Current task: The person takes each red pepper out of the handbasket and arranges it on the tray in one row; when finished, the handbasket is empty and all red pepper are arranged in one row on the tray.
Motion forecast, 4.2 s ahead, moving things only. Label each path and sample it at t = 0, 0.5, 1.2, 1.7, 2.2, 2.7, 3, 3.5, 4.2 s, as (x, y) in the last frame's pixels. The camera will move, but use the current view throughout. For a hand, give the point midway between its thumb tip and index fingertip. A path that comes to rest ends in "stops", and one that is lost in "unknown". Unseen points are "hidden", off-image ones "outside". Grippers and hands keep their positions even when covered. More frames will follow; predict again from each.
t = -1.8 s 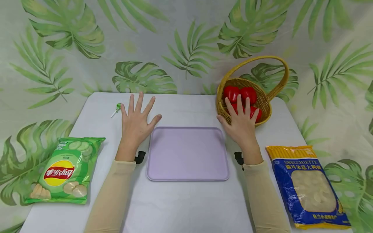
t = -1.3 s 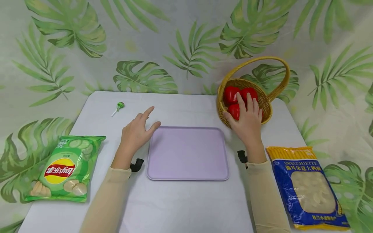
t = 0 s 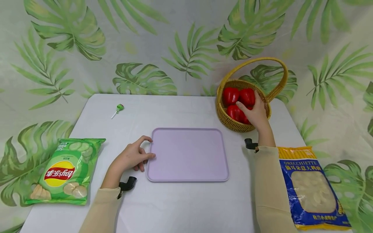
red pepper: (245, 116) (246, 112) (245, 111) (244, 111) (244, 112) (245, 111) (247, 109) (244, 102) (205, 109)
right hand: (249, 96) (245, 102) (244, 108) (243, 111) (244, 111) (245, 110) (249, 106) (246, 101) (208, 108)

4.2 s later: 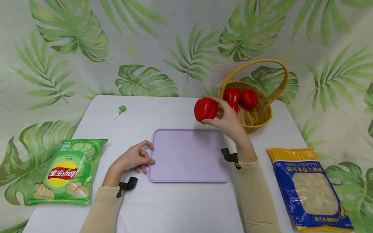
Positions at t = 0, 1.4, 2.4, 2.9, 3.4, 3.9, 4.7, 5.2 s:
red pepper: (206, 110) (160, 137) stops
right hand: (209, 109) (160, 136) (186, 115) (229, 98) (236, 97) (234, 103) (231, 105) (231, 106)

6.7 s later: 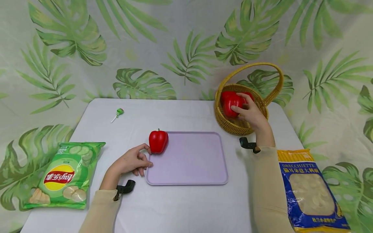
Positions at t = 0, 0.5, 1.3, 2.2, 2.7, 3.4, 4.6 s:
red pepper: (234, 106) (218, 112) (183, 133) (177, 139) stops
right hand: (236, 100) (222, 107) (185, 129) (178, 135) (178, 134) (209, 111) (249, 85)

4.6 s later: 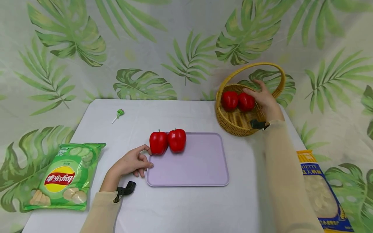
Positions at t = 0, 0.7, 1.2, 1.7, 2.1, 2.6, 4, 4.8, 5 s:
red pepper: (247, 102) (247, 103) (246, 102) (246, 103) (246, 102) (246, 102) (249, 94) (226, 108) (215, 115)
right hand: (250, 85) (250, 90) (249, 92) (247, 94) (247, 95) (246, 96) (251, 89) (230, 104) (219, 112)

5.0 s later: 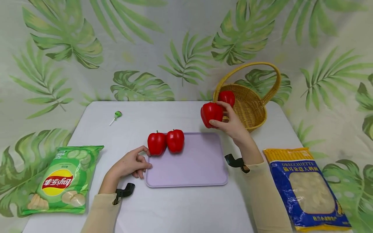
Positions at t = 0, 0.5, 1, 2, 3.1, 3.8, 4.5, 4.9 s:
red pepper: (212, 115) (196, 136) (194, 139) stops
right hand: (216, 112) (199, 131) (196, 135) (222, 113) (233, 90) (232, 92) (230, 94) (228, 95)

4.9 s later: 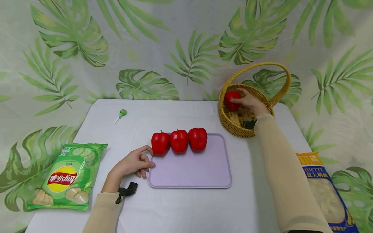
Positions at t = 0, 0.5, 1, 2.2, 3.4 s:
right hand: (234, 95) (236, 96) (236, 95) (242, 99) unknown

